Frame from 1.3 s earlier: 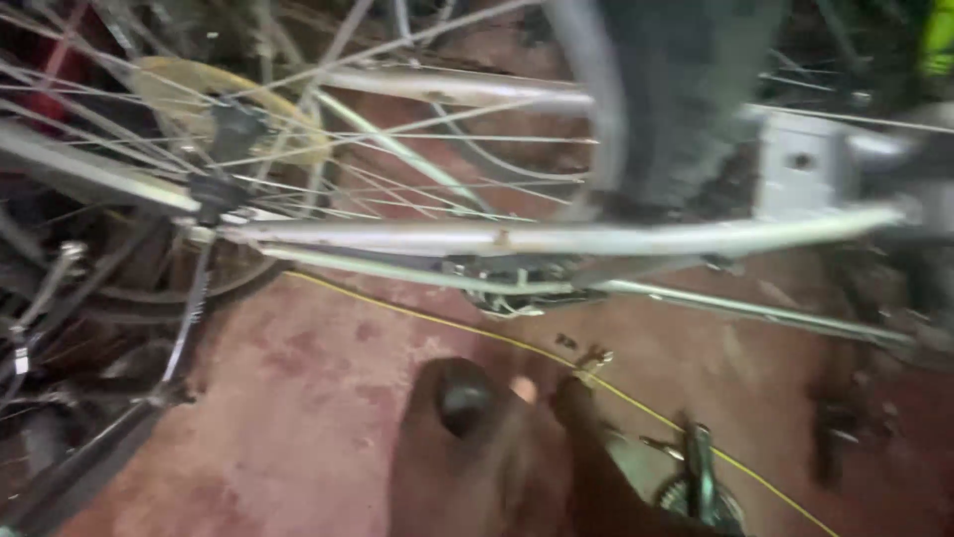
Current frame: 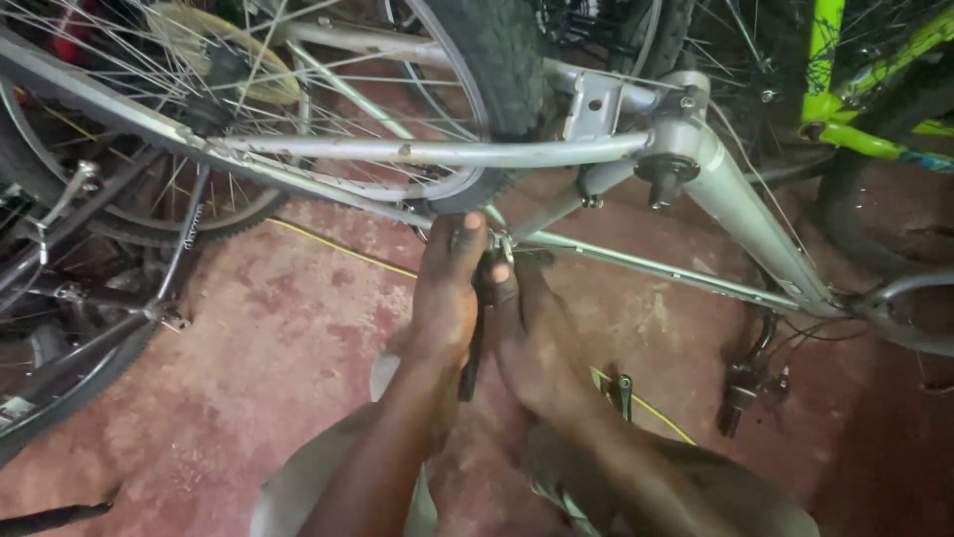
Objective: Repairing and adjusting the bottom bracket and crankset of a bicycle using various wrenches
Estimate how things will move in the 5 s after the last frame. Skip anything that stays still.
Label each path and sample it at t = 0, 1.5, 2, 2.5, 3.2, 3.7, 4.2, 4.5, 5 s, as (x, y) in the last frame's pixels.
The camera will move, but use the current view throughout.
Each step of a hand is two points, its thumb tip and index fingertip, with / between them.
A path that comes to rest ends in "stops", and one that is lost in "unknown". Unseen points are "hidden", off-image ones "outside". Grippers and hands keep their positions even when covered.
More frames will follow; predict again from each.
black crank arm: (475, 340) (482, 234) (433, 299) (453, 317) (481, 341) (487, 331) (471, 338) (460, 348) (451, 314)
silver open-ended wrench: (507, 257) (542, 321) (508, 320) (491, 285) hidden hidden hidden hidden hidden
dark crank puller tool: hidden hidden hidden hidden hidden hidden (491, 254) (504, 258) (487, 230)
left hand: (480, 207)/(481, 210) (522, 242)/(492, 206) (500, 242)/(470, 264) (482, 218)/(481, 254) (521, 232)/(497, 250) (518, 199)/(501, 227) (479, 190)/(491, 237) (505, 218)/(522, 232) (464, 170)/(472, 217)
right hand: (502, 269)/(492, 269) (513, 284)/(502, 299) (503, 336)/(479, 333) (475, 314)/(484, 322) (511, 277)/(511, 292) (516, 226)/(488, 240) (511, 221)/(500, 239) (519, 226)/(525, 248) (534, 207)/(535, 258)

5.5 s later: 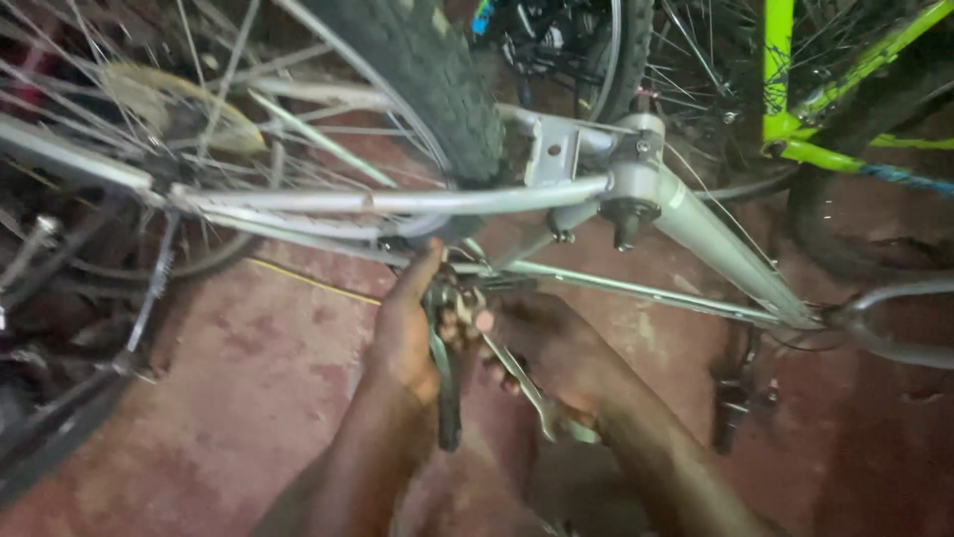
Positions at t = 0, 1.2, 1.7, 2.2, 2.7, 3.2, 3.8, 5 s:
black crank arm: (444, 370) hidden hidden (461, 385) (474, 372) (466, 374) hidden hidden
silver open-ended wrench: (510, 365) (536, 339) (522, 362) (537, 359) (545, 357) (547, 364) (592, 296) hidden
dark crank puller tool: (462, 301) hidden hidden (484, 322) (485, 310) (494, 334) hidden hidden
left hand: (436, 237)/(444, 268) (490, 295)/(484, 318) (482, 294)/(488, 324) (475, 261)/(486, 305) (479, 252)/(482, 286) (507, 292)/(504, 313) (491, 294)/(477, 310) (440, 268)/(446, 279)
right hand: (477, 313)/(482, 324) (527, 334)/(537, 328) (502, 342)/(480, 351) (498, 324)/(510, 348) (506, 308)/(510, 332) (500, 369)/(492, 347) (490, 337)/(497, 338) (480, 367)/(461, 321)

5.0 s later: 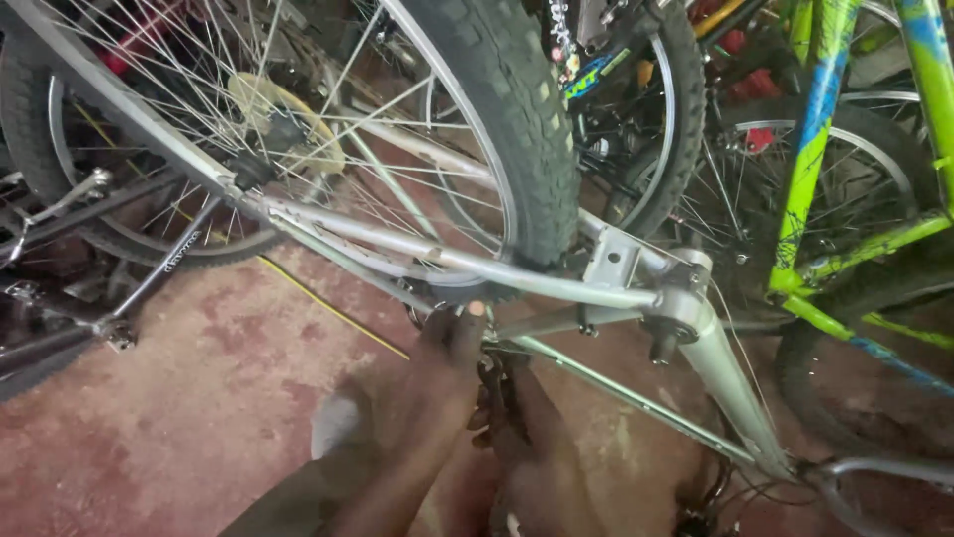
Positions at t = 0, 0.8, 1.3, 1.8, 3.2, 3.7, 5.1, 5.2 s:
black crank arm: hidden (477, 425) (464, 457) (502, 455) (494, 437) (495, 440) (481, 427) (474, 423)
dark crank puller tool: hidden hidden (525, 397) (544, 376) (529, 366) (531, 359) (520, 356) (519, 356)
left hand: (474, 315)/(473, 325) (459, 308)/(487, 319) (512, 361)/(520, 373) (527, 336)/(526, 379) (521, 318)/(531, 348) (505, 319)/(498, 332) (491, 306)/(508, 343) (490, 302)/(506, 335)
right hand: (491, 418)/(481, 368) (493, 397)/(503, 333) (545, 418)/(522, 394) (539, 388)/(542, 382) (534, 354)/(529, 355) (532, 359)/(531, 354) (498, 363)/(516, 335) (507, 363)/(532, 319)

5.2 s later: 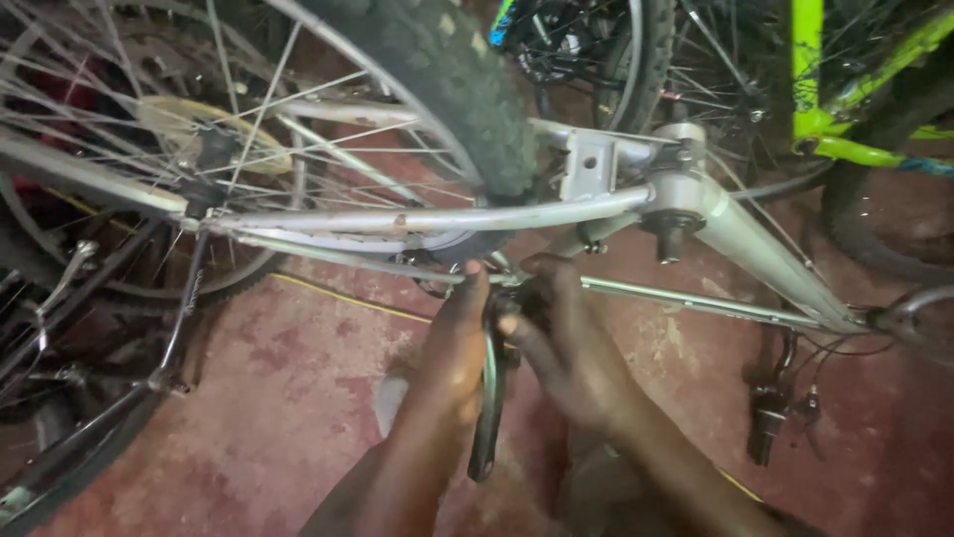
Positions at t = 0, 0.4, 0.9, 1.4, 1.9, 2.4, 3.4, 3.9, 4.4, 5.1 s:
left hand: (476, 262)/(504, 290) (481, 272)/(517, 287) (481, 267)/(517, 289) (479, 274)/(518, 290) (468, 280)/(504, 279) (471, 280)/(510, 281) (461, 274)/(502, 287) (465, 278)/(504, 278) stops
right hand: (506, 321)/(522, 268) (519, 299)/(516, 293) (520, 336)/(500, 307) (516, 313)/(513, 294) (502, 320)/(517, 258) (517, 317)/(517, 272) (510, 342)/(505, 265) (506, 339)/(512, 266) (512, 312)/(509, 278) (496, 326)/(499, 293)

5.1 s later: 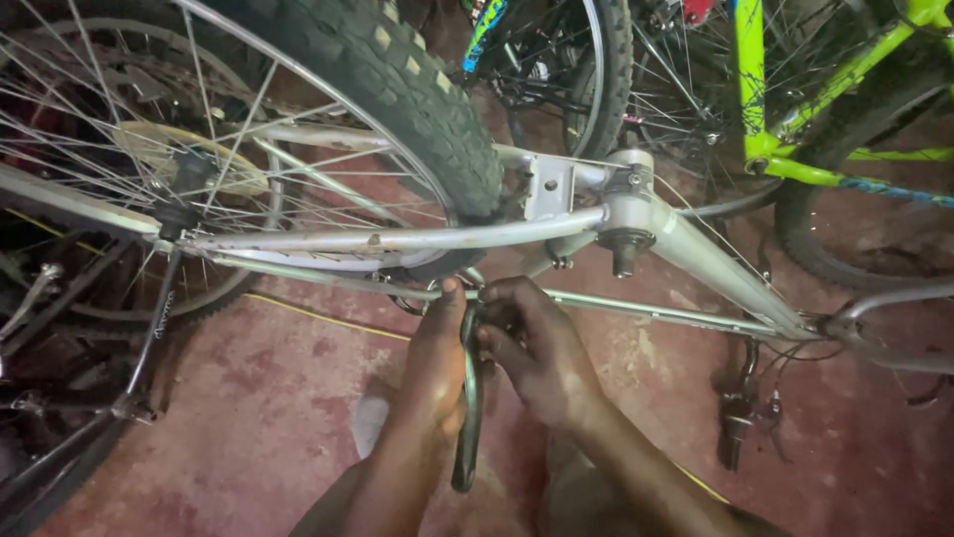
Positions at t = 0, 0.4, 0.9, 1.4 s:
black crank arm: (470, 400) (447, 424) (452, 381) (509, 345)
dark crank puller tool: (492, 316) (518, 340) hidden hidden
left hand: (450, 287)/(471, 297) (450, 273)/(461, 298) (429, 277)/(456, 297) (458, 282)/(485, 284)
right hand: (475, 338)/(478, 305) (515, 350)/(507, 341) (520, 376)/(529, 366) (536, 408)/(521, 372)

